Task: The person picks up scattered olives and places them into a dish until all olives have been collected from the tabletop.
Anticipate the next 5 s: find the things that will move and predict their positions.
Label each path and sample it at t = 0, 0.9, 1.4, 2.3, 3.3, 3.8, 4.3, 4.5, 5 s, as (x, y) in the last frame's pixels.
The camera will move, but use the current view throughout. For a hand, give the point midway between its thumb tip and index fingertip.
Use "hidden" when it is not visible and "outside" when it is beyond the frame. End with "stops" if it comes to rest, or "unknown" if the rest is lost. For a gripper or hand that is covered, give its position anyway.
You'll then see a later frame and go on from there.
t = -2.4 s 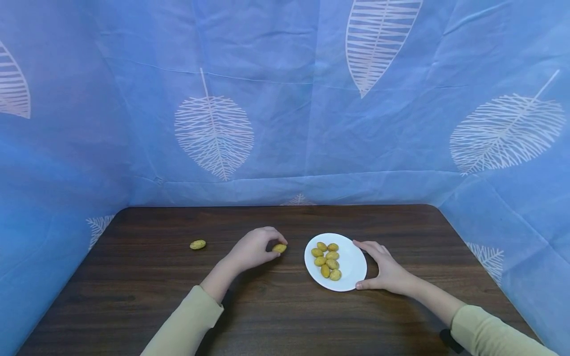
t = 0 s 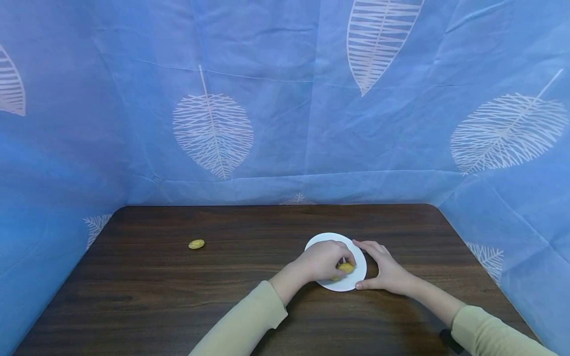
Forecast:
left hand: (356, 270) (353, 266) (336, 254) (286, 233) (230, 229) (215, 233) (208, 239) (206, 242) (205, 245)

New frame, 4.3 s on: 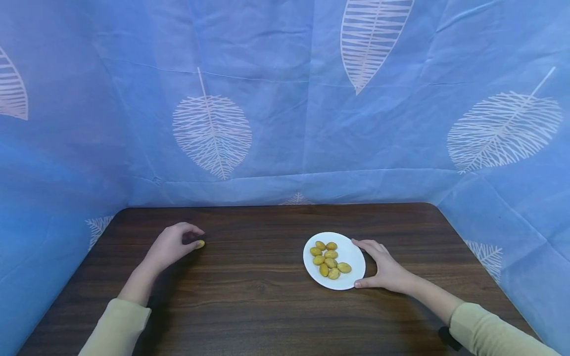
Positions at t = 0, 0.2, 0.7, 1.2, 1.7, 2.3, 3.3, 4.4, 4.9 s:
yellow-green olive: (199, 243) (198, 244) (198, 243) (200, 242) (213, 240) (232, 236) (272, 234) (315, 241) (332, 246)
left hand: (208, 239) (206, 242) (205, 245) (208, 245) (221, 241) (239, 236) (281, 234) (324, 241) (342, 246)

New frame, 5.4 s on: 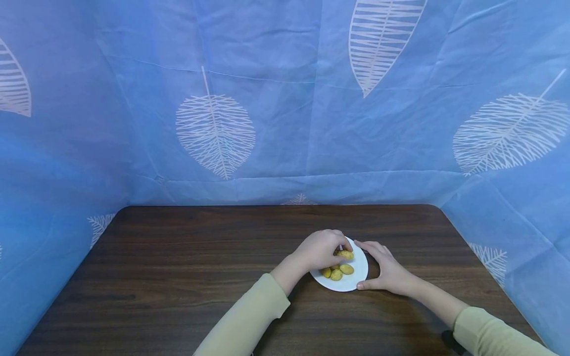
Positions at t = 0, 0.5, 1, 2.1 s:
left hand: (356, 256) (355, 260) (355, 260) (327, 251)

